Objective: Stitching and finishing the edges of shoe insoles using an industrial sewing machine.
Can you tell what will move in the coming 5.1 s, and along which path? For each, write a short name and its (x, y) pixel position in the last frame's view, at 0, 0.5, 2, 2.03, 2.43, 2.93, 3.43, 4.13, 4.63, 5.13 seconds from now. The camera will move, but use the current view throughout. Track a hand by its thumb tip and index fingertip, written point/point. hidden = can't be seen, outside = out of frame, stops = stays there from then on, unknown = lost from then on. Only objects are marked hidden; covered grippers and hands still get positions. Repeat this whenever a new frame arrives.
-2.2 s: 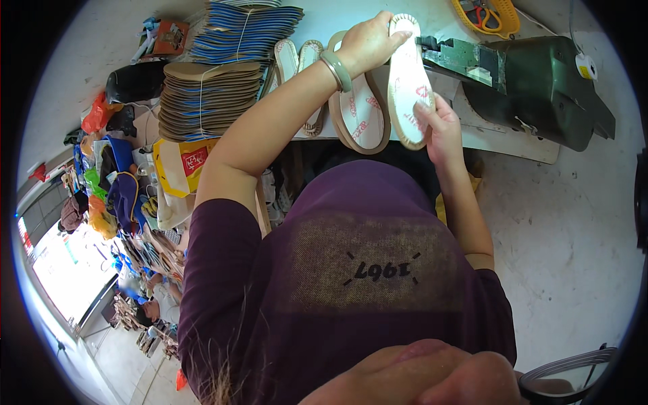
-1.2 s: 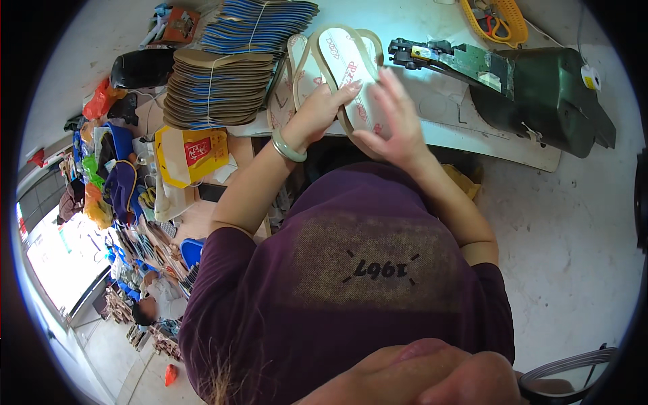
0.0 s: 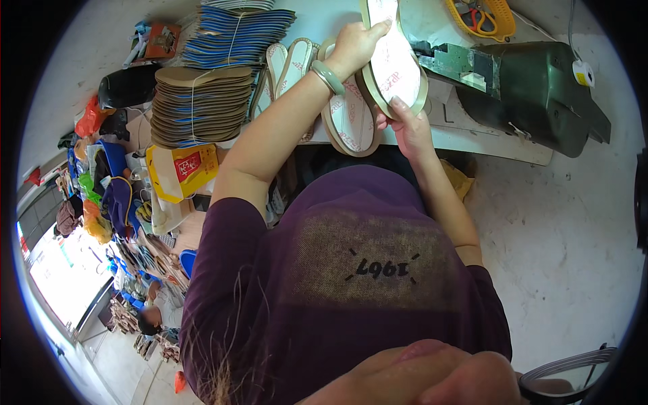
white insole with tan edging: (392, 57) (377, 49) (401, 68) (403, 66) (397, 52) (377, 49) (360, 98) (402, 79) (302, 89) (301, 88)
white insole with tan edging: (349, 106) (349, 106) (349, 106) (349, 106) (349, 106) (349, 106) (349, 106) (349, 106) (342, 88) (354, 93)
left hand: (387, 26)/(383, 32) (397, 45)/(402, 33) (382, 22)/(363, 24) (379, 19)/(361, 22) (404, 45)/(407, 21) (389, 43)/(389, 32) (393, 53)/(393, 38) (396, 26)/(386, 13) (308, 51)/(290, 42) (354, 95)/(362, 99)
right hand: (395, 98)/(383, 94) (400, 64)/(387, 73) (410, 122)/(393, 126) (413, 118)/(396, 124) (404, 77)/(388, 85) (402, 60)/(386, 69) (407, 71)/(392, 77) (419, 89)/(411, 81) (340, 141)/(337, 108) (364, 109)/(362, 88)

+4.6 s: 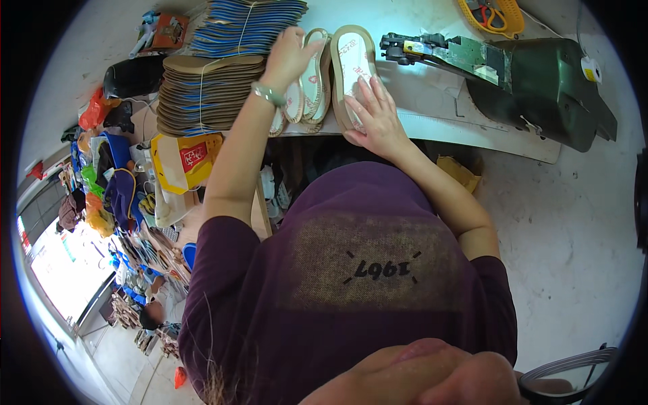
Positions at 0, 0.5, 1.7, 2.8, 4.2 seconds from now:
white insole with tan edging: (355, 77) (369, 80) (406, 42) (394, 87) (408, 40)
left hand: (319, 41)/(300, 32) (368, 84)/(376, 89) (422, 17)/outside (407, 46)/(391, 35) (410, 34)/(408, 25)
right hand: (351, 131)/(350, 98) (378, 97)/(375, 78) (411, 68)/(395, 72) (409, 85)/(399, 88) (413, 51)/(400, 62)

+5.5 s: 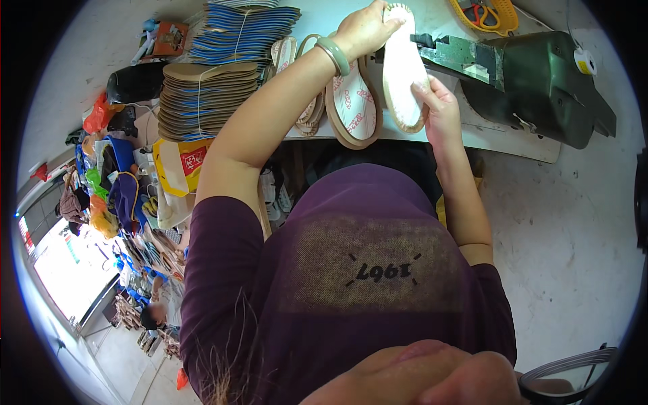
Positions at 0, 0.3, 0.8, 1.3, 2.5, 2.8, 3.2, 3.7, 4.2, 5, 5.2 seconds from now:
white insole with tan edging: (404, 69) (360, 58) (275, 88) stops
white insole with tan edging: (352, 99) (352, 99) (333, 88) (370, 88) (379, 42) (365, 54) (368, 84) (402, 80) (402, 56) (384, 41) (382, 46)
left hand: (400, 20)/(390, 9) (369, 16)/(368, 11) (337, 77)/(345, 79) (372, 70)/(384, 79) (395, 36)/(398, 26) (390, 37)/(388, 30) (391, 46)/(382, 36) (399, 41)/(378, 37) (376, 12)/(366, 22) (396, 35)/(396, 28) (395, 38)/(397, 30)
right hand: (416, 83)/(410, 75) (372, 95)/(381, 74) (347, 123)/(358, 76) (380, 91)/(389, 64) (402, 56)/(388, 64) (406, 52)/(395, 67) (407, 62)/(396, 77) (394, 136)/(375, 130) (423, 97)/(406, 107) (402, 49)/(388, 61) (408, 50)/(393, 63)

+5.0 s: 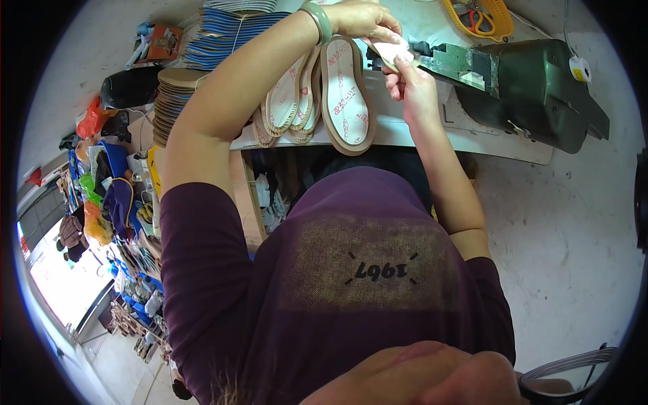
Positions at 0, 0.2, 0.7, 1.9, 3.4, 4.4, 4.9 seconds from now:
white insole with tan edging: (383, 49) (381, 54) (389, 107) (300, 101) (301, 75) stops
white insole with tan edging: (346, 97) (346, 97) (346, 97) (341, 85) (392, 55) (361, 95) (393, 91)
left hand: (394, 43)/(393, 35) (393, 45)/(394, 37) (399, 58)/(391, 37) (320, 65)/(306, 60) (392, 19)/outside (387, 54)/(379, 42) (397, 49)/(376, 42)
right hand: (400, 57)/(385, 69) (406, 58)/(391, 71) (387, 111)/(381, 99) (336, 134)/(333, 103) (395, 83)/(382, 86) (404, 69)/(398, 80) (384, 139)/(368, 131)

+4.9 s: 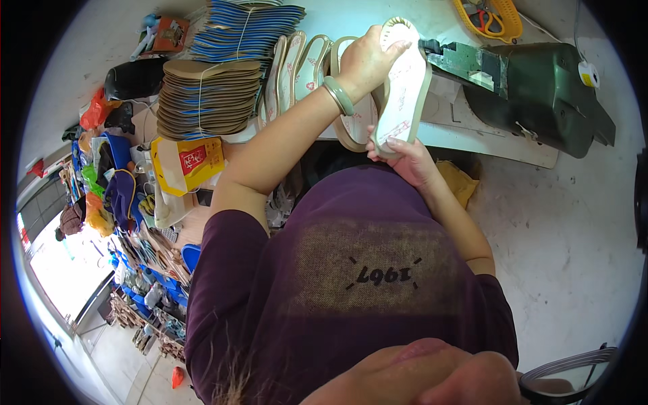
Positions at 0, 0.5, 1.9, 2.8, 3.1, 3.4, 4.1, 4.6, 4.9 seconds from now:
white insole with tan edging: (403, 87) (411, 59) (389, 99) (391, 53) (349, 57) (316, 82) (304, 106) (324, 138) (318, 139)
left hand: (408, 45)/(385, 38) (391, 13)/(373, 16) (407, 55)/(397, 37) (387, 8)/(381, 5) (341, 88)/(306, 34) (344, 118)/(282, 54) (307, 140)/(301, 69) (342, 171)/(335, 95) (334, 169)/(327, 97)
right hand: (392, 135)/(375, 128) (421, 107)/(406, 117) (398, 106)/(390, 96) (415, 70)/(405, 58) (367, 68)/(364, 43) (329, 76)/(321, 60) (329, 112)/(321, 98) (343, 135)/(331, 129) (334, 137)/(324, 133)

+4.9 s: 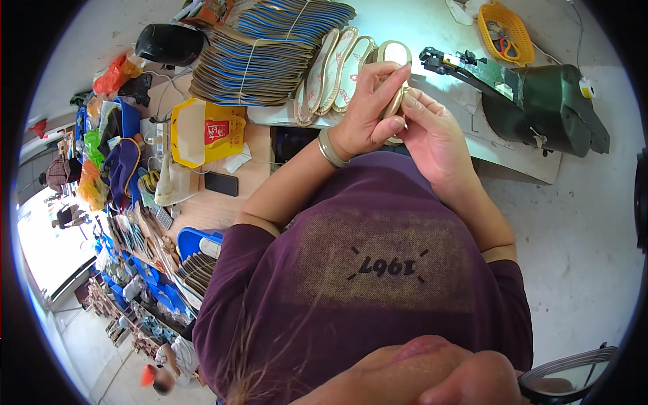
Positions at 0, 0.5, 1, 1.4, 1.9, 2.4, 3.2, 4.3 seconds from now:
white insole with tan edging: (395, 99) (396, 100) (389, 83) (398, 98) (406, 96) (411, 102) (417, 98) (403, 105)
left hand: (405, 127)/(408, 67) (403, 121)/(406, 66) (381, 90)/(389, 50) (407, 120)/(411, 65) (411, 114)/(417, 64) (416, 118)/(425, 71) (421, 110)/(430, 67) (406, 82)/(414, 80)
right hand: (410, 99)/(400, 96) (415, 102)/(403, 97) (394, 111)/(395, 111) (425, 96)/(406, 91) (422, 101)/(416, 101) (434, 100)/(424, 105) (432, 96)/(421, 92) (438, 80)/(431, 82)

